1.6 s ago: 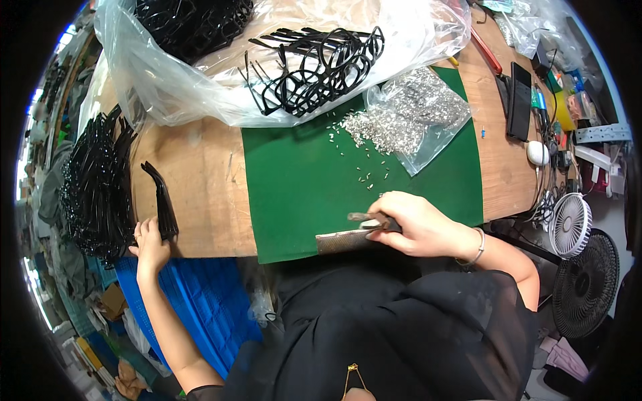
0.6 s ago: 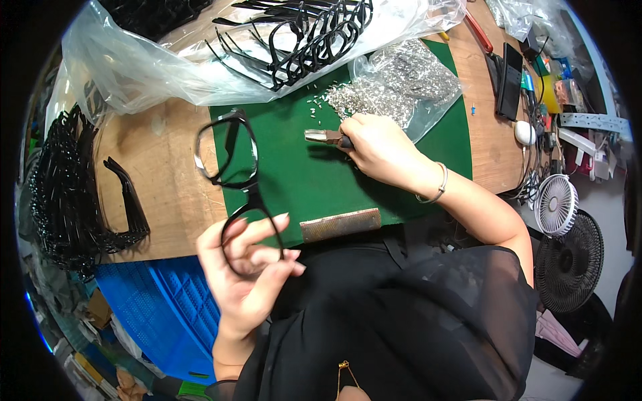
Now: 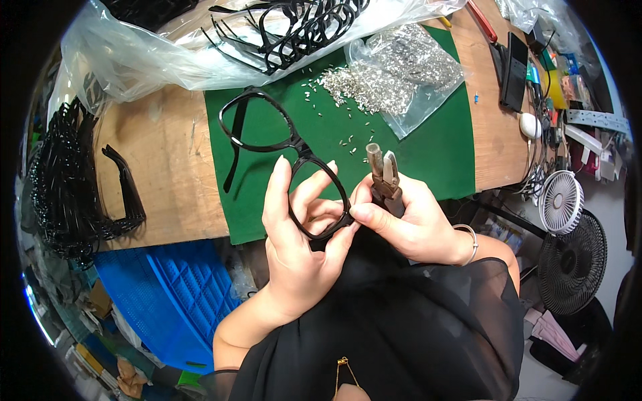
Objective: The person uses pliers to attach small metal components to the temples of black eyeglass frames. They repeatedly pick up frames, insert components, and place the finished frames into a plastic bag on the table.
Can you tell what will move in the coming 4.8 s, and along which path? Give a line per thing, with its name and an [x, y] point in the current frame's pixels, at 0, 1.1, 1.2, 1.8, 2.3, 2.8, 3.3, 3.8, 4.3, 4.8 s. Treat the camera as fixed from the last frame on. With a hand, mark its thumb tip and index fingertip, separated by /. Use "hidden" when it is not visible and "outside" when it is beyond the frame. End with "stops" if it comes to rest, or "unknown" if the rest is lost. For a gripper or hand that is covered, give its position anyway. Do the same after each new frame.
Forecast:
metal pliers: [386, 184] [375, 204] [356, 230] [356, 222] [373, 133] [385, 140] [361, 164] [366, 224] [354, 242] [341, 214]
black eyeglass frame: [299, 152] [283, 157] [289, 159] [310, 156] [285, 177] [306, 243] [317, 233] [299, 258] [313, 265] [296, 239]
left hand: [355, 224]/[281, 159] [343, 240]/[272, 163] [339, 241]/[271, 163] [333, 239]/[278, 157] [316, 238]/[263, 182] [312, 239]/[318, 243] [350, 235]/[322, 196] [329, 283]/[318, 234] [330, 285]/[331, 253] [315, 259]/[310, 224]
right hand: [356, 210]/[360, 208] [362, 233]/[360, 217] [359, 257]/[360, 236] [363, 249]/[370, 227] [382, 147]/[383, 137] [377, 159]/[384, 151] [331, 188]/[336, 182] [361, 242]/[359, 222] [357, 243]/[358, 230] [346, 232]/[352, 204]

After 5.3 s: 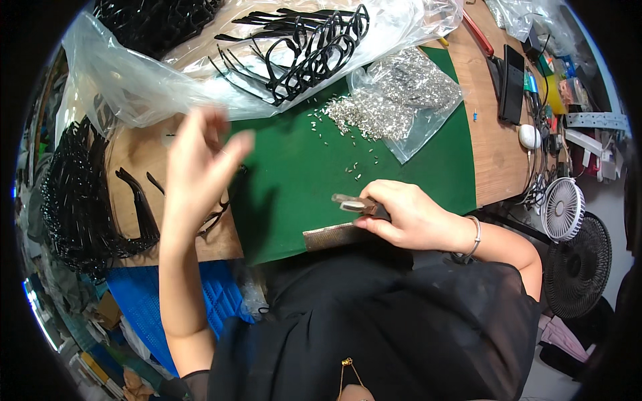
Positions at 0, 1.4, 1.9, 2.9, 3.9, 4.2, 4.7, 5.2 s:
metal pliers: [364, 207] [404, 170] [401, 219] [361, 173] [362, 168] [359, 183] [379, 202] [357, 234]
black eyeglass frame: hidden [318, 202] [314, 189] [228, 203] [271, 202] [279, 199] [301, 188] [297, 198]
left hand: [246, 140]/[226, 121] [356, 273]/[291, 207] [369, 246]/[306, 208] [298, 280]/[202, 210] [329, 270]/[245, 211] [335, 263]/[253, 210] [360, 248]/[290, 206] [348, 265]/[276, 209]
right hand: [361, 226]/[368, 209] [389, 190]/[396, 182] [370, 240]/[377, 231] [371, 183]/[369, 173] [367, 181]/[369, 173] [365, 190]/[368, 182] [356, 239]/[360, 235] [338, 270]/[335, 255]

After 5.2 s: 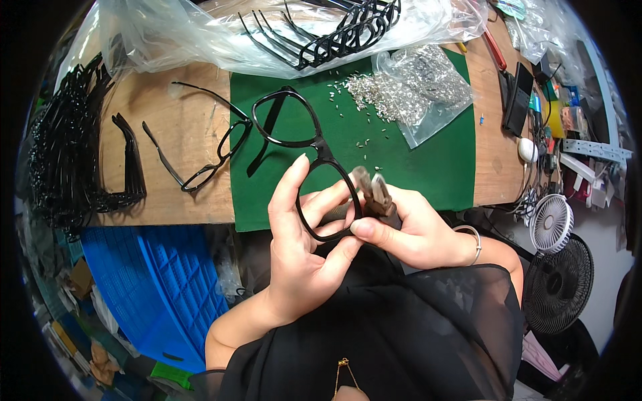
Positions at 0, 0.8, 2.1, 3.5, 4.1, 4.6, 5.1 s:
metal pliers: [377, 198] [379, 201] [385, 191] [362, 232] [324, 234] [390, 180] [362, 146]
black eyeglass frame: [321, 151] [325, 153] [322, 150] [332, 152] [304, 153] [297, 197] [332, 226]
left hand: [360, 233]/[298, 157] [362, 235]/[299, 161] [360, 235]/[295, 155] [352, 241]/[295, 153] [335, 240]/[269, 149] [333, 264]/[269, 177] [341, 245]/[335, 210]
right hand: [353, 233]/[348, 220] [354, 231]/[346, 217] [366, 221]/[360, 215] [369, 251]/[377, 235] [337, 236]/[329, 214] [393, 191]/[400, 158] [369, 159]/[375, 149]

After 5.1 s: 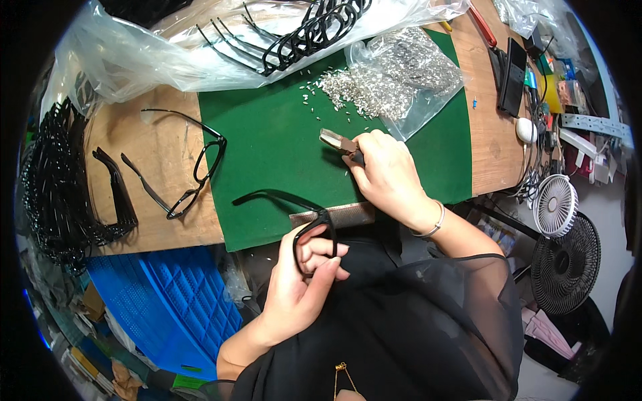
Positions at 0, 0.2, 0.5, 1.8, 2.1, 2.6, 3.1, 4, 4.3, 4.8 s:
metal pliers: [347, 147] [343, 153] [366, 195] [358, 256] [353, 232] [346, 211] [371, 224] [343, 164] [335, 166] [410, 207]
black eyeglass frame: [317, 244] [312, 239] [325, 244] [321, 274] [303, 262] [212, 179] [204, 195] stops
black eyeglass frame: hidden hidden hidden hidden hidden hidden [340, 7] [296, 209] [294, 195] [317, 163]
left hand: [330, 260]/[320, 224] [332, 254]/[320, 217] [351, 257]/[323, 214] [329, 290]/[334, 271] [323, 277]/[317, 251] [216, 173]/[198, 158] [339, 5]/outside [332, 279]/[256, 210] [342, 279]/[261, 196] [369, 237]/[303, 175]
right hand: [355, 160]/[360, 149] [355, 167]/[360, 157] [339, 216]/[344, 207] [355, 251]/[364, 240] [353, 245]/[361, 224] [347, 229]/[351, 208] [366, 234]/[373, 217] [359, 175]/[356, 164] [351, 176]/[353, 165] [373, 230]/[379, 221]

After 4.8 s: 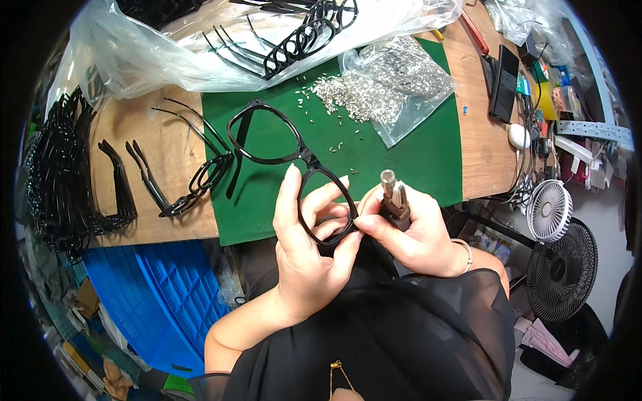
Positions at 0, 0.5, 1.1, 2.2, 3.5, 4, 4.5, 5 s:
metal pliers: [395, 203] [364, 196] [346, 241] [355, 164] [353, 185] [356, 192] [338, 252] [342, 234]
black eyeglass frame: [307, 159] [305, 161] [303, 170] [303, 235] [315, 244] [315, 252] [304, 270] [296, 258]
left hand: [356, 232]/[292, 168] [346, 246]/[280, 163] [336, 254]/[273, 168] [308, 267]/[292, 226] [338, 261]/[324, 221] [339, 277]/[329, 232] [321, 295]/[320, 259] [310, 273]/[308, 242]
right hand: [359, 224]/[365, 216] [342, 240]/[337, 231] [351, 257]/[366, 245] [365, 176]/[369, 165] [324, 215]/[332, 212] [330, 231]/[334, 221] [341, 264]/[343, 245] [342, 248]/[350, 226]

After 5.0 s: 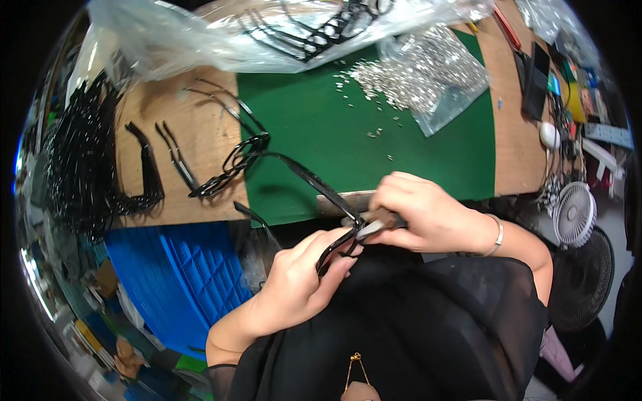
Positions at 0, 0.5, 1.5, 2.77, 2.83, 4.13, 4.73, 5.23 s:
metal pliers: [379, 221] [375, 192] [407, 179] [410, 164] [416, 169] [379, 225] [397, 171] [386, 148]
black eyeglass frame: [332, 242] [251, 154] [243, 174] stops
black eyeglass frame: hidden hidden outside [341, 152] [338, 152] [342, 153] [315, 167] [333, 206]
left hand: [344, 258]/[345, 227] [256, 153]/[238, 132] outside [372, 235]/[324, 157] [370, 226]/[322, 154] [365, 235]/[318, 153] [338, 253]/[292, 162] [314, 240]/[316, 190]
right hand: [377, 235]/[388, 213] [372, 212]/[383, 195] [399, 197]/[406, 185] [398, 176]/[404, 168] [399, 188]/[406, 183] [382, 244]/[397, 230] [405, 185]/[404, 174] [399, 158]/[402, 149]

